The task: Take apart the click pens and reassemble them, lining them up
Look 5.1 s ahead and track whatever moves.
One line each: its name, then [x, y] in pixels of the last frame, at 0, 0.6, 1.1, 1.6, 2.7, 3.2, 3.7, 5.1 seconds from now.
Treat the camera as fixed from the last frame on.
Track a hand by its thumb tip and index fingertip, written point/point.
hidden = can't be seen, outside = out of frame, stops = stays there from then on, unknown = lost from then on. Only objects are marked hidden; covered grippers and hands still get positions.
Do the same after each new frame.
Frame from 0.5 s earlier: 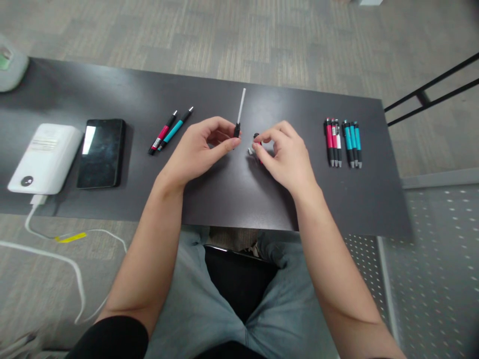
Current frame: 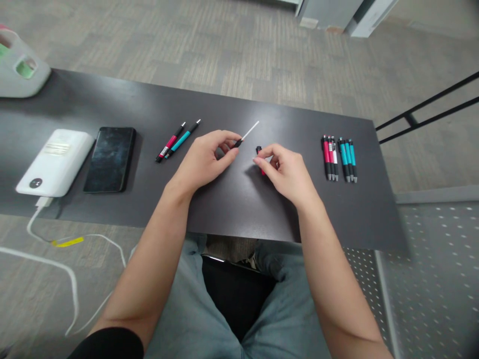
red click pen (barrel): [261, 162] [261, 162] [261, 162] [261, 162] [261, 162] [261, 162] [289, 148] [307, 138]
black pen grip with tip: [237, 145] [247, 156] [247, 158] [246, 159] [252, 160] [249, 156] [248, 155] [250, 159]
white ink refill: [250, 131] [269, 148] [268, 151] [267, 151] [270, 148] [266, 144] [266, 144] [266, 152]
small white click mechanism piece: [264, 154] [282, 142] [281, 147] [279, 146] [280, 142] [276, 137] [276, 138] hidden
left hand: [237, 152]/[242, 144] [249, 162]/[255, 157] [250, 164]/[255, 160] [252, 166]/[257, 162] [253, 167]/[262, 157] [249, 163]/[257, 151] [249, 163]/[252, 154] [251, 166]/[254, 160]
right hand: [252, 160]/[256, 162] [283, 140]/[281, 139] [275, 142]/[282, 141] [274, 145]/[281, 145] [270, 145]/[279, 132] [258, 156]/[273, 160] [280, 150]/[290, 157] [291, 132]/[296, 139]

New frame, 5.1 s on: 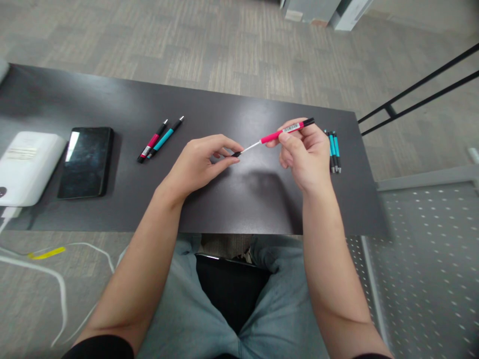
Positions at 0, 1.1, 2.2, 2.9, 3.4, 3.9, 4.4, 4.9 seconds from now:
red click pen (barrel): [287, 131] [265, 147] [253, 155] [260, 158] [257, 159] [263, 155] [258, 156] [264, 156]
left hand: [238, 162]/[240, 156] [243, 158]/[240, 154] [238, 156]/[237, 152] [242, 159]/[238, 155] [247, 162]/[239, 158] [238, 149]/[231, 155] [237, 155]/[233, 155] [239, 156]/[233, 156]
right hand: [273, 125]/[280, 133] [249, 149]/[263, 150] [245, 152]/[251, 159] [239, 158]/[246, 162] [238, 159]/[251, 170] [246, 156]/[253, 158] stops

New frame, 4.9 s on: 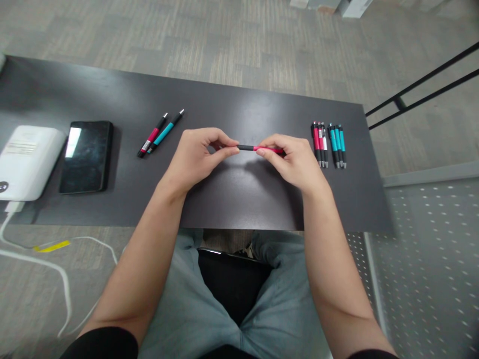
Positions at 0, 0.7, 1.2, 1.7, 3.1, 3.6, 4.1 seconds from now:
red click pen (barrel): [266, 150] [272, 144] [279, 131] [276, 137] [276, 141] [307, 131] [305, 160]
black pen grip with tip: [245, 148] [252, 145] [257, 148] [259, 154] [263, 159] [279, 145] [305, 175]
left hand: [240, 150]/[234, 150] [247, 151]/[236, 151] [247, 153]/[240, 153] [233, 136]/[229, 145] [233, 141]/[231, 147] [231, 128]/[224, 129] [239, 140]/[235, 140]
right hand: [250, 149]/[255, 156] [265, 133]/[272, 140] [281, 118]/[298, 109] [276, 118]/[298, 102] [272, 114]/[286, 101] [316, 113]/[312, 115] [298, 147]/[304, 141]

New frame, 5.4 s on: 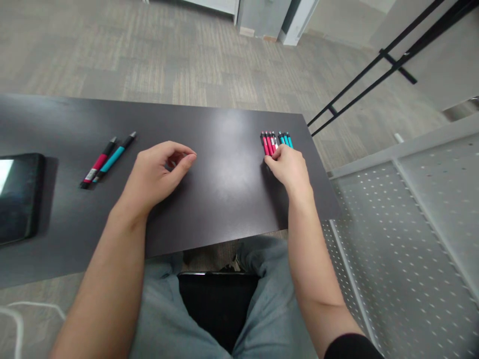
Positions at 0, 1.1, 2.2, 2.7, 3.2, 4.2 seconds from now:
teal click pen (barrel): [113, 160] [174, 152] [241, 161] [242, 157] [240, 156] [192, 158]
black pen grip with tip: [128, 142] [190, 143] [213, 178] [216, 179] [214, 173] [181, 147]
left hand: [194, 159]/[194, 158] [180, 155]/[174, 157] [155, 123]/[177, 144] [161, 125]/[179, 144] [214, 169]/[203, 165] [173, 132]/[186, 138]
right hand: [270, 160]/[273, 162] [208, 167]/[199, 155] [273, 131]/[231, 156] [269, 127]/[237, 156] [283, 131]/[236, 154] [198, 153]/[209, 173]

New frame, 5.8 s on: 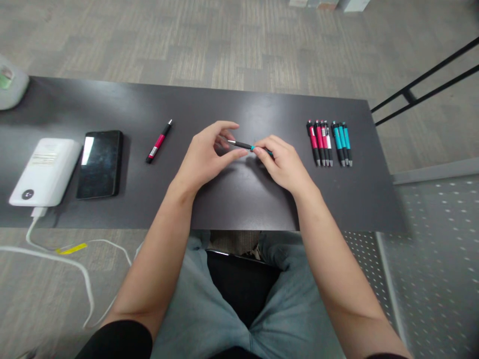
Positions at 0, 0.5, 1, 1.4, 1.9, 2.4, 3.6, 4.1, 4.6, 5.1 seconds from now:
teal click pen (barrel): [258, 150] [259, 151] [271, 148] [268, 152] [276, 146] [280, 144] [287, 139] [286, 141] stops
black pen grip with tip: [241, 145] [242, 151] [236, 149] [236, 151] [228, 148] [221, 148] [216, 155] [221, 156] stops
white ink refill: hidden hidden [251, 148] [251, 152] [250, 146] [251, 143] [258, 130] [255, 132] stops
left hand: [250, 149]/[239, 141] [246, 136]/[231, 162] [233, 150]/[228, 152] [231, 155]/[228, 154] [223, 149]/[221, 150] [221, 155]/[223, 148] [227, 156]/[223, 160] [231, 162]/[225, 152] [235, 156]/[231, 151] [233, 154]/[229, 158]
right hand: [249, 148]/[249, 156] [247, 152]/[246, 153] [258, 151]/[258, 150] [252, 156]/[253, 153] [260, 147]/[260, 149] [264, 146]/[263, 148] [271, 135]/[270, 141] [267, 137]/[266, 143] stops

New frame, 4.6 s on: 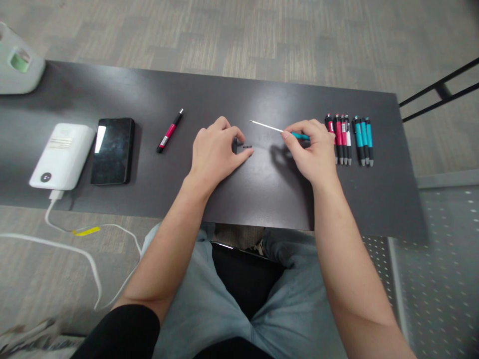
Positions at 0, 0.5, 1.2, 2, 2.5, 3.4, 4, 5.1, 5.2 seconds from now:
teal click pen (barrel): [300, 137] [299, 136] [301, 136] [295, 139] [302, 136] [275, 152] [266, 158] [287, 143] [286, 147]
white ink refill: [268, 127] [267, 128] [268, 126] [262, 134] [264, 131] [259, 147] [250, 146] stops
left hand: [246, 150]/[242, 144] [244, 148]/[240, 152] [240, 152]/[245, 148] [244, 141]/[243, 129] [240, 135]/[243, 136] [231, 141]/[220, 148] [234, 143]/[227, 150] [232, 135]/[222, 145] [232, 135]/[222, 145]
right hand: [281, 133]/[280, 137] [280, 134]/[278, 138] [281, 132]/[279, 137] [275, 138]/[276, 141] [277, 134]/[280, 140] [255, 158]/[253, 146] [248, 160]/[243, 150] [278, 146]/[279, 141] [276, 149]/[277, 146]

